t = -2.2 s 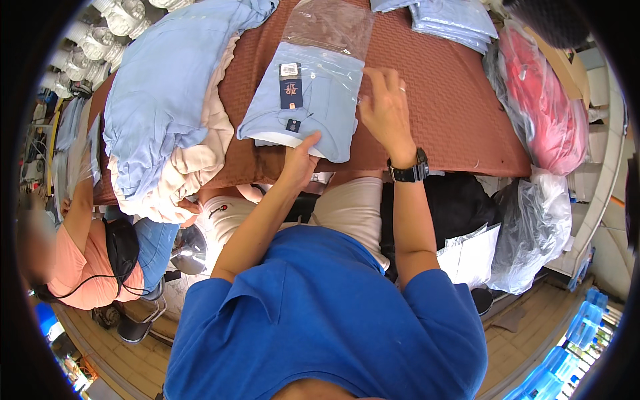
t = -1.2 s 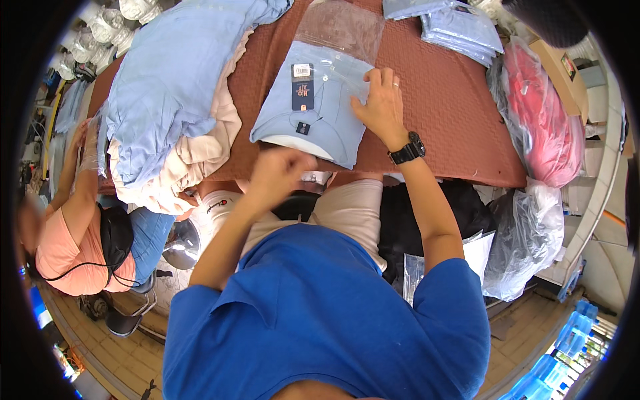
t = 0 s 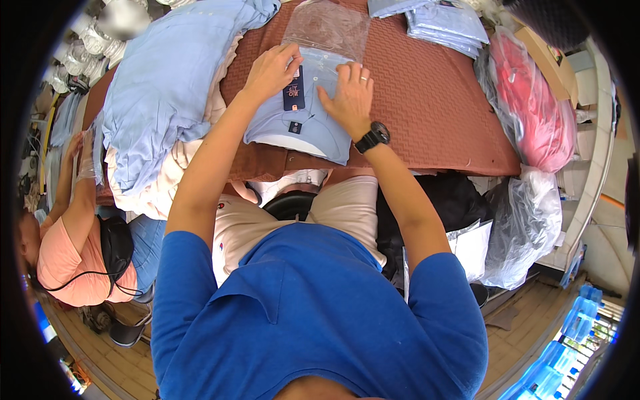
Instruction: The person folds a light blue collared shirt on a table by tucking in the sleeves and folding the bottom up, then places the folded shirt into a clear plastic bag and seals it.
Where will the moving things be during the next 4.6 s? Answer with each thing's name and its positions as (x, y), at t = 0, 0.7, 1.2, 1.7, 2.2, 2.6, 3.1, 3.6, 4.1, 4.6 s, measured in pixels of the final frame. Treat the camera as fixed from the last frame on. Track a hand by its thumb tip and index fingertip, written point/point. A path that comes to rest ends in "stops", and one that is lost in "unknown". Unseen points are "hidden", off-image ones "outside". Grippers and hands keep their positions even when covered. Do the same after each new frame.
left hand: (300, 58)/(295, 56) (283, 88)/(282, 82) (278, 91)/(276, 86) (335, 98)/(336, 88) (337, 79)/(336, 78) (332, 90)/(330, 86) (267, 123)/(250, 115) (272, 121)/(267, 125) (271, 125)/(264, 128) (261, 118)/(265, 123)
right hand: (327, 87)/(339, 72) (347, 98)/(348, 98) (356, 111)/(361, 102) (361, 97)/(364, 94) (361, 81)/(362, 82) (365, 90)/(362, 88) (340, 131)/(348, 135) (338, 134)/(336, 131) (334, 134)/(326, 133) (334, 133)/(325, 129)

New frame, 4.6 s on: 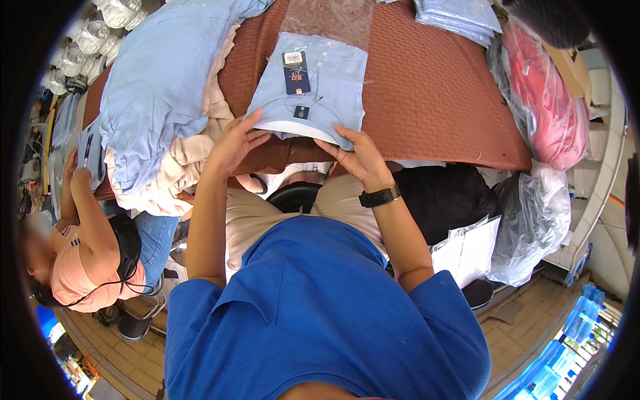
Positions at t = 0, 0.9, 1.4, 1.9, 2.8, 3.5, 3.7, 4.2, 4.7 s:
folded light blue shirt: (312, 88) (312, 87) (312, 85) (313, 86) (321, 63) (324, 52) (327, 47) (318, 64) (319, 60)
clear plastic bag: (324, 37) (324, 37) (324, 37) (324, 37) (329, 30) (329, 27) (332, 23) (326, 39) (325, 37)
left hand: (261, 110)/(265, 114) (304, 117)/(301, 107) (305, 115)/(300, 109) (307, 120)/(304, 106) (318, 97)/(307, 80) (323, 75)/(312, 61) (326, 70)/(314, 55) (318, 96)/(304, 80) (321, 91)/(304, 74)
right hand: (338, 124)/(328, 120) (337, 125)/(330, 119) (337, 125)/(330, 119) (352, 126)/(364, 115) (332, 76)/(325, 62) (363, 68)/(350, 56) (360, 66)/(354, 57) (319, 81)/(314, 53) (323, 83)/(311, 69)

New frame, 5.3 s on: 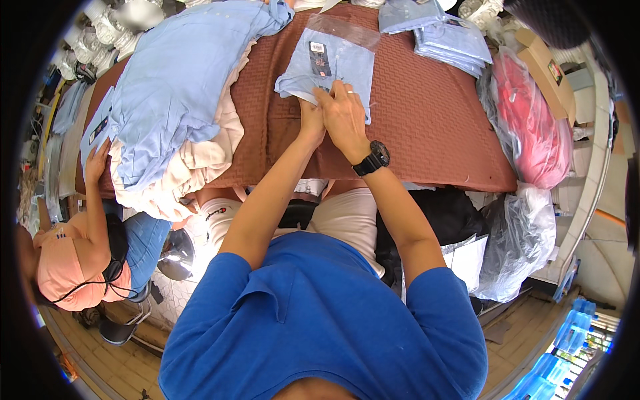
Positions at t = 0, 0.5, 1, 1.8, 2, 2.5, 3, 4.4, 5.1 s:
folded light blue shirt: (329, 71) (331, 70) (332, 71) (329, 31) (335, 55) (324, 98) (324, 99) (325, 91) (325, 91)
clear plastic bag: (335, 62) (336, 60) (340, 63) (323, 36) (330, 70) (314, 109) stops
left hand: (328, 94)/(321, 81) (329, 93)/(317, 76) (329, 95)/(318, 82) (323, 40)/(323, 12) (330, 73)/(357, 51) (315, 141)/(335, 116) (313, 135)/(326, 124) (329, 139)/(349, 127) (300, 168)/(298, 141)
right hand: (325, 102)/(317, 88) (340, 104)/(325, 92) (332, 112)/(323, 95) (308, 85)/(306, 70) (326, 115)/(329, 109) (314, 184)/(317, 181) (347, 148)/(354, 140) (346, 150)/(354, 145) (344, 155)/(349, 148)

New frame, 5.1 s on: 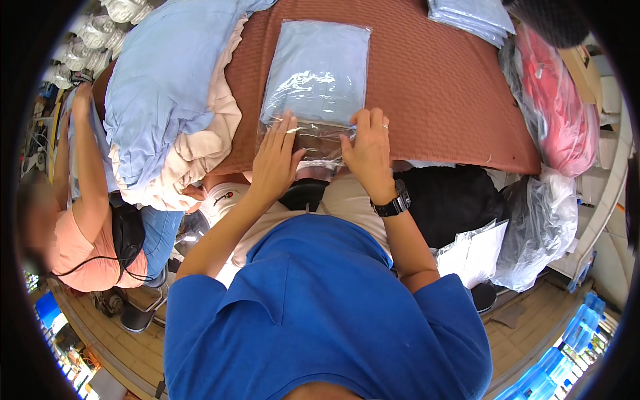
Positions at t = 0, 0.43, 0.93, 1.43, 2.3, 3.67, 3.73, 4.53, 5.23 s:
clear plastic bag: (315, 86) (316, 87) (316, 86) (314, 83) (326, 74) (327, 76) (327, 76) (327, 76) (328, 82)
left hand: (304, 149)/(299, 120) (272, 117)/(270, 106) (269, 121)/(272, 107) (277, 121)/(278, 114) (297, 111)/(307, 94) (323, 56)/(324, 43) (325, 38)/(326, 18) (334, 67)/(335, 41) (274, 120)/(285, 105)
right hand: (351, 132)/(356, 125) (286, 148)/(283, 123) (279, 131)/(273, 108) (335, 123)/(328, 111) (342, 112)/(340, 110) (352, 38)/(352, 25) (347, 33)/(347, 18) (340, 59)/(337, 37) (385, 128)/(376, 113)

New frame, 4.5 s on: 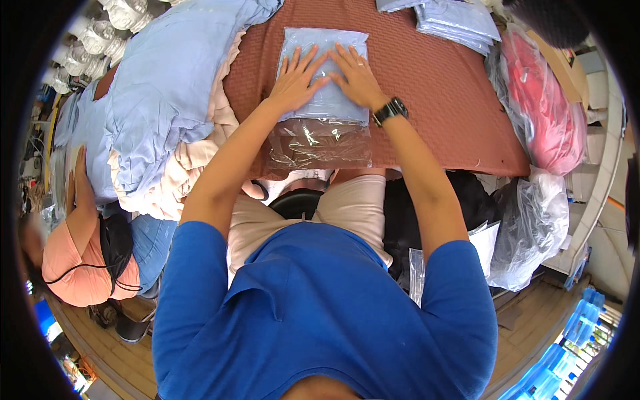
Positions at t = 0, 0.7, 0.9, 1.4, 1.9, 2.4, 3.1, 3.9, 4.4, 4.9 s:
clear plastic bag: (321, 91) (323, 96) (322, 96) (321, 94) (322, 84) (320, 83) stops
left hand: (328, 81)/(329, 56) (270, 132)/(282, 118) (272, 135)/(276, 127) (273, 134)/(275, 129) (270, 117)/(270, 116) (275, 106)/(274, 109) (279, 98)/(273, 105) (279, 87)/(271, 77) (276, 82)/(271, 68) (322, 78)/(322, 54)
right hand: (333, 73)/(330, 52) (377, 139)/(369, 125) (372, 139)/(365, 129) (372, 137)/(368, 134) (370, 121)/(371, 122) (368, 105)/(374, 111) (365, 98)/(373, 107) (359, 99)/(364, 95) (331, 105)/(331, 89) (328, 70)/(329, 51)

